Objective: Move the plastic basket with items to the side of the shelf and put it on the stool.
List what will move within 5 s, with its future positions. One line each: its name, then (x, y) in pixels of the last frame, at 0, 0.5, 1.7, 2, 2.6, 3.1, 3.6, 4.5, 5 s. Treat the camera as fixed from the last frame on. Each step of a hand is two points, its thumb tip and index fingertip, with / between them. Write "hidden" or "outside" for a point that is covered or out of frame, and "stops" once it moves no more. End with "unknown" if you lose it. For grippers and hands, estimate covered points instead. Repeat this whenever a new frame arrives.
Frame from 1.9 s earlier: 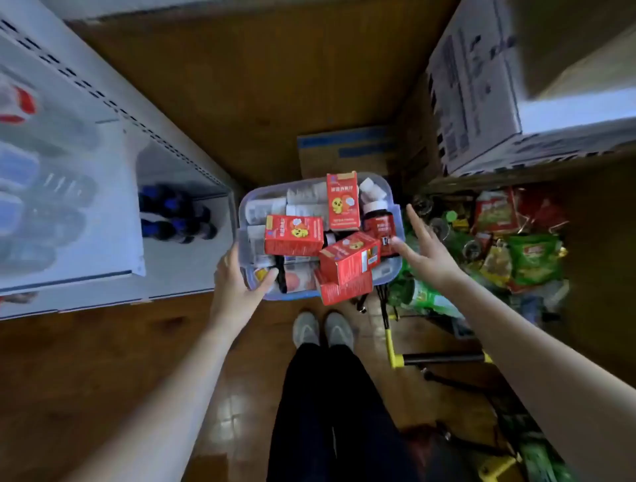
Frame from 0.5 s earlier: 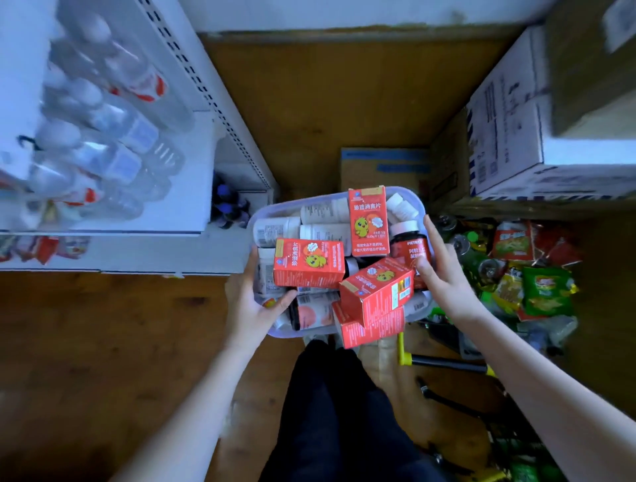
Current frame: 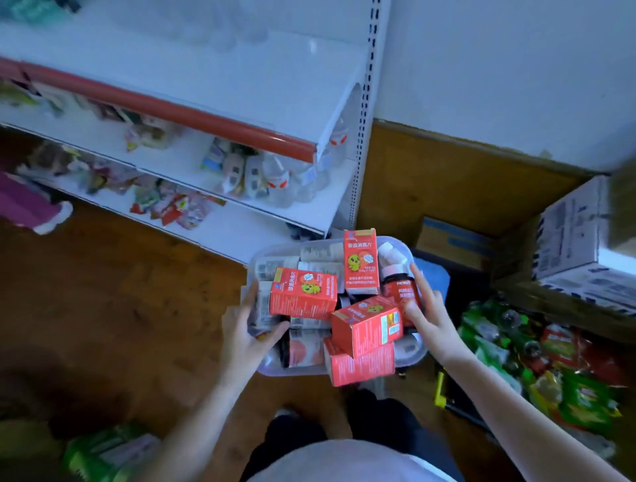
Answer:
clear plastic basket of medicines: (336, 306) (102, 339) outside outside outside outside outside outside outside
red medicine box: (361, 260) (106, 278) outside outside outside outside outside outside outside
red medicine box: (303, 293) (74, 334) outside outside outside outside outside outside outside
red medicine box: (367, 324) (142, 336) outside outside outside outside outside outside outside
red medicine box: (360, 364) (148, 380) outside outside outside outside outside outside outside
left hand: (267, 325)/(248, 285) (63, 376)/(37, 352) outside outside outside outside outside outside outside

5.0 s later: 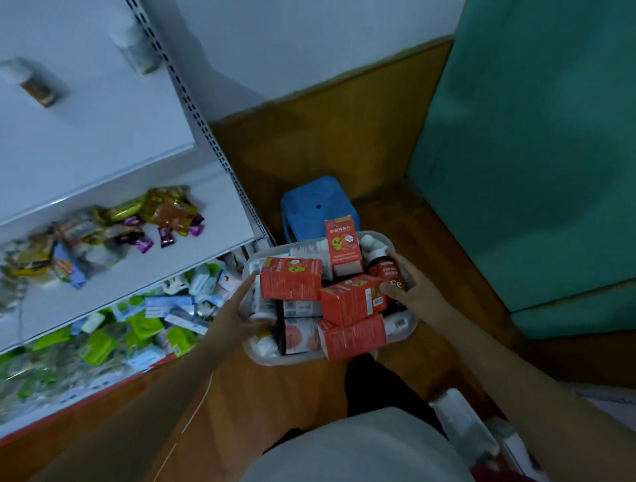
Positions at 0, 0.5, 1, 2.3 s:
clear plastic basket of medicines: (328, 297) (338, 201) (324, 175) (310, 180)
red medicine box: (343, 245) (348, 157) (325, 134) hidden
red medicine box: (291, 278) (309, 195) (301, 178) (296, 188)
red medicine box: (353, 300) (360, 193) (343, 166) (326, 175)
red medicine box: (353, 338) (363, 222) (348, 189) (331, 192)
left hand: (278, 322)/(260, 272) (299, 222)/(289, 189) (298, 197)/(274, 188) (290, 195)/(265, 200)
right hand: (376, 289)/(384, 251) (376, 182)/(383, 166) (354, 139)/(353, 136) (329, 150)/(334, 152)

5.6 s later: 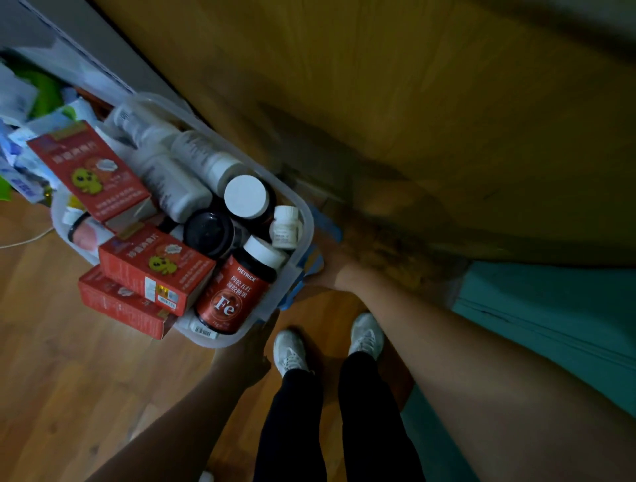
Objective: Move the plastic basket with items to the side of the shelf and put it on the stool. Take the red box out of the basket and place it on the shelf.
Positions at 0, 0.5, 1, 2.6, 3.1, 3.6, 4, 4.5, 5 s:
red medicine box: hidden hidden hidden (236, 245) (224, 263) (209, 284) (85, 377) outside outside
right hand: (300, 278)/(311, 227) (314, 179)/(326, 138) outside unknown

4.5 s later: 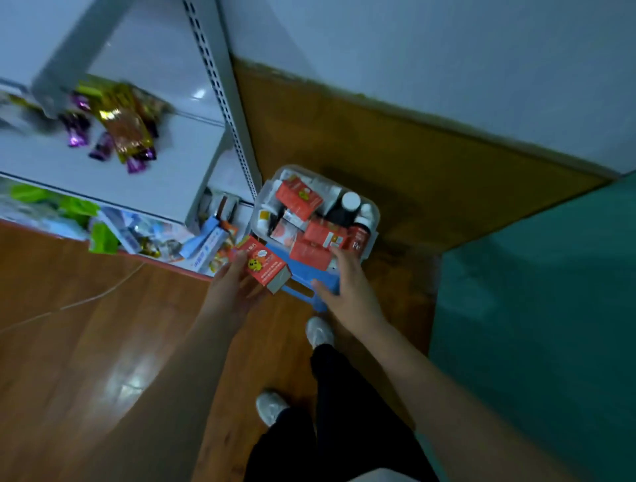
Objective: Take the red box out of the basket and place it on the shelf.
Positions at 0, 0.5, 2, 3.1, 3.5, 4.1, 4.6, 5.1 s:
red medicine box: (263, 263) (268, 211) outside outside hidden hidden outside outside
red medicine box: (299, 197) (297, 196) outside outside outside outside outside outside
left hand: (247, 252)/(254, 255) (256, 213)/(255, 216) outside outside outside outside outside outside
right hand: (311, 278)/(329, 245) (300, 202)/(313, 180) outside outside outside outside outside outside

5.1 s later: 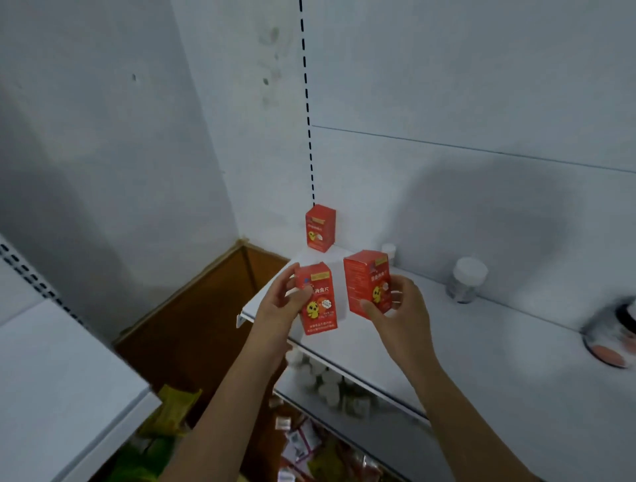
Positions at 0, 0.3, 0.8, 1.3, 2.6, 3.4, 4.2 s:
red medicine box: (317, 297) (302, 268) (298, 246) (303, 230) (294, 287) hidden hidden
red medicine box: (368, 282) (349, 263) (353, 262) (347, 240) (341, 275) hidden hidden
left hand: (311, 286)/(301, 266) (308, 274)/(303, 247) (312, 278)/(298, 245) (315, 262)/(309, 241) outside unknown
right hand: (358, 299)/(381, 278) (339, 285)/(365, 266) (340, 285)/(363, 253) (334, 259)/(354, 251) outside unknown

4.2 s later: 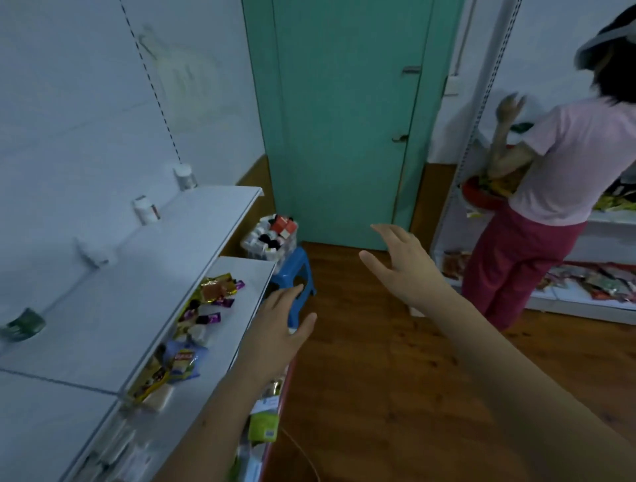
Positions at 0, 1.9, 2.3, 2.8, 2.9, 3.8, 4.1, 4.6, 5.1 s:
red medicine box: (280, 224) (280, 224) (282, 224) (268, 211) (264, 201) (253, 159) (274, 181) (316, 251) (244, 412)
red medicine box: (290, 227) (290, 227) (288, 215) (286, 200) (285, 197) (239, 142) (245, 154) (267, 229) (143, 379)
left hand: (315, 311)/(302, 281) (279, 216)/(276, 218) (283, 223)/(276, 223) (274, 209)/(269, 213) (272, 198)/(263, 201) (262, 152)/(247, 156) (280, 168)/(265, 184) (314, 233)/(311, 256) (237, 375)/(232, 437)

